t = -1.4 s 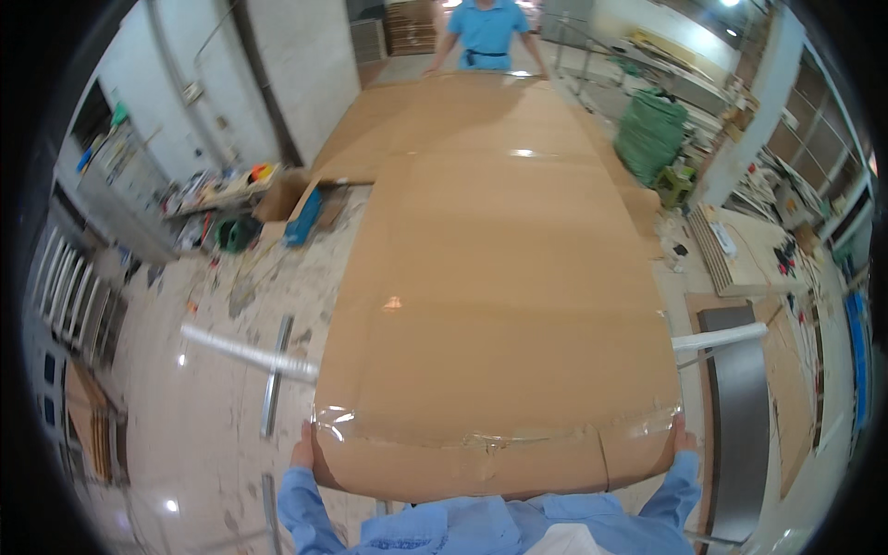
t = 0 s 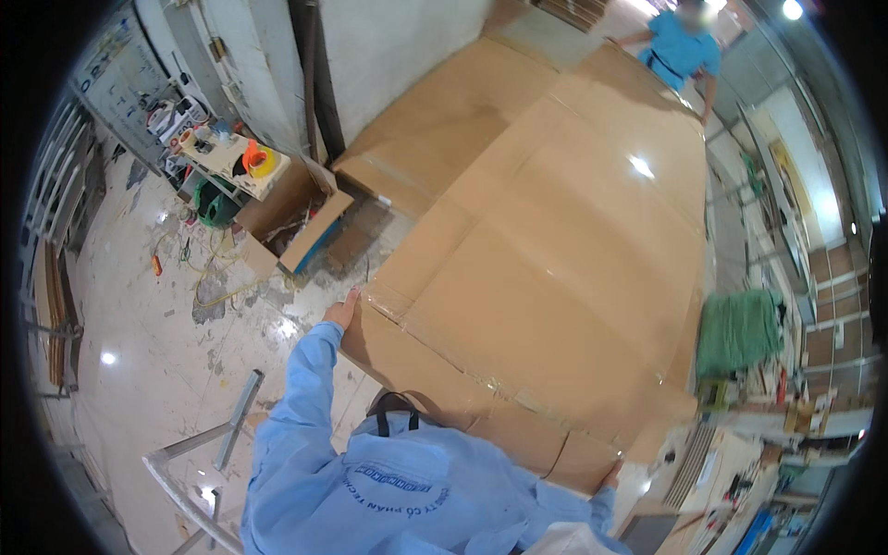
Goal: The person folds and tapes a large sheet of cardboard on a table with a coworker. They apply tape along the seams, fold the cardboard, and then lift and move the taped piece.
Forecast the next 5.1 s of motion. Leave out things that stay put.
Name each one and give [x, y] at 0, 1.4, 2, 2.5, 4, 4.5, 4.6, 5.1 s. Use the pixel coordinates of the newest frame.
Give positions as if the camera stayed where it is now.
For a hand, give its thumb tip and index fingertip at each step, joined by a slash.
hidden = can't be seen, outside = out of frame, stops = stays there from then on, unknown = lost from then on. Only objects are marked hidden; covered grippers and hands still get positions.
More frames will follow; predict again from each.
large cardboard-wrapped panel: [569, 243] [468, 140] [433, 159] [420, 162] [482, 107] stops
left hand: [355, 288]/[343, 311] [352, 150]/[342, 167] [341, 158]/[331, 172] [324, 167]/[318, 170] [364, 224]/[353, 222] [442, 196]/[438, 201] [440, 190]/[436, 195] [410, 195]/[407, 196]
right hand: [623, 462]/[606, 479] [521, 286]/[518, 303] [497, 246]/[496, 260] [477, 248]/[474, 260] [456, 262]/[456, 273] [470, 315]/[464, 319] [455, 346]/[447, 346] [396, 349]/[392, 335]

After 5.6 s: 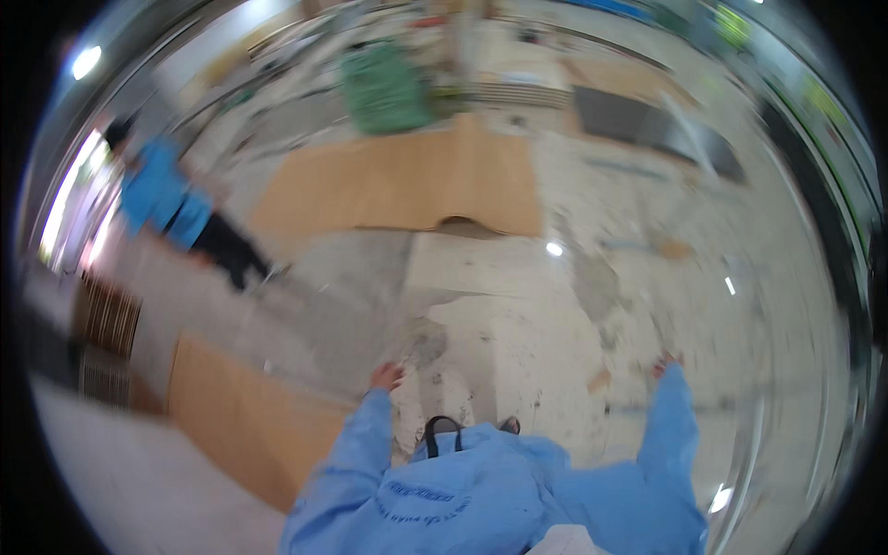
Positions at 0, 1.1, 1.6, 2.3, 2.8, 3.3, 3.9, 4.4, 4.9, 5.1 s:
left hand: [400, 372]/[400, 370] [600, 197]/[589, 193] [590, 63]/[576, 56] [783, 248]/[780, 250] [775, 272]/[770, 274] [804, 226]/[801, 229] [795, 245]/[793, 249] [797, 151]/[794, 148] unknown
right hand: [663, 351]/[671, 353] [668, 372]/[663, 373] [758, 327]/[754, 329] [762, 359]/[758, 360] [819, 341]/[818, 343] [823, 307]/[820, 309] [826, 242]/[824, 245] [817, 215]/[816, 218] [802, 192]/[803, 194] [787, 168]/[787, 171]

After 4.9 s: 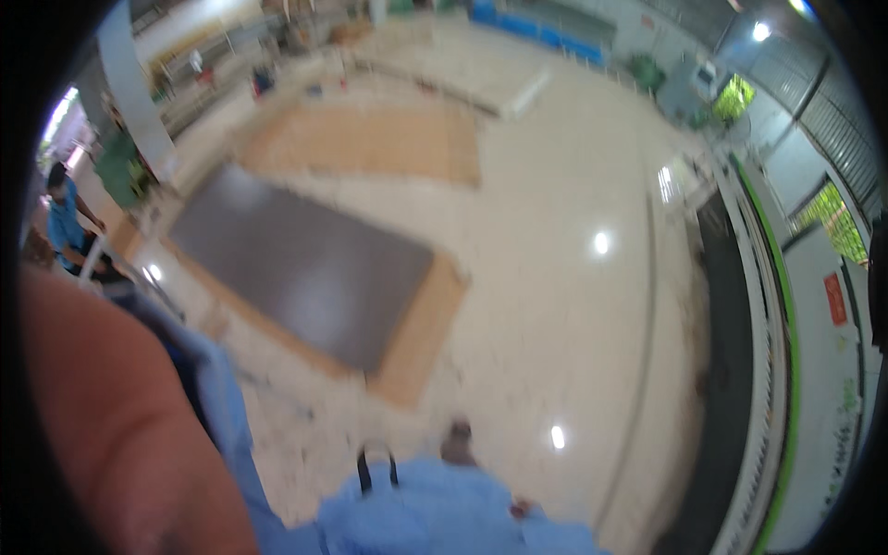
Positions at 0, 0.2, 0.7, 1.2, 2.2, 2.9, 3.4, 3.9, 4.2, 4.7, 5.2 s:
large dark gray panel: [298, 261] [298, 261] [298, 261] [298, 261] [298, 261] [298, 261] [298, 261] [298, 261] [298, 261] [350, 303] [352, 302]
right hand: [519, 493]/[518, 498] [543, 402]/[542, 406] [500, 304]/[502, 309] [459, 252]/[462, 256] [458, 245]/[460, 249] [455, 261]/[456, 266] [453, 279]/[455, 284] [455, 279]/[458, 285] [428, 288]/[436, 300] [415, 286]/[422, 295] [417, 278]/[425, 288]

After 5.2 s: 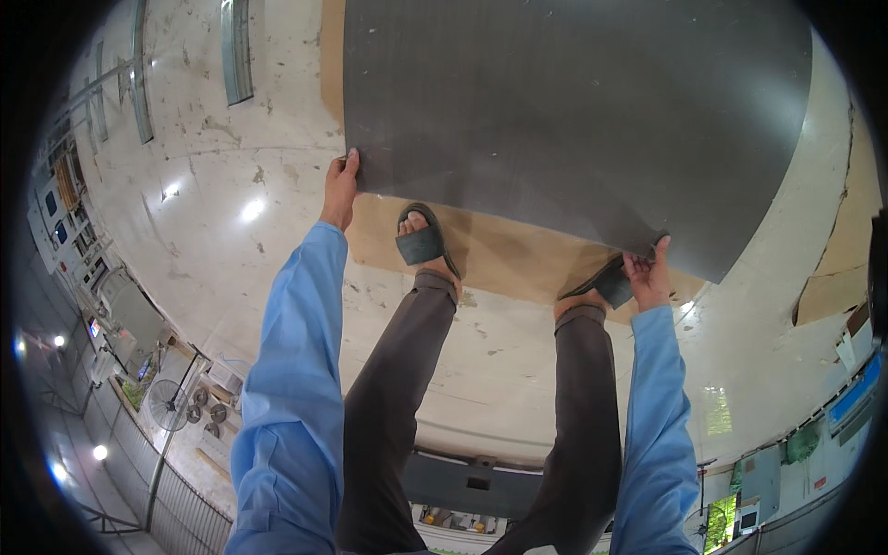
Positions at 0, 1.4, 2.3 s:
large dark gray panel: [583, 49] [582, 83] outside
left hand: [352, 146]/[356, 157] [355, 154]/[357, 159] [378, 181]/[406, 176]
right hand: [668, 236]/[646, 236] [729, 262]/[722, 261] [367, 144]/[369, 134]

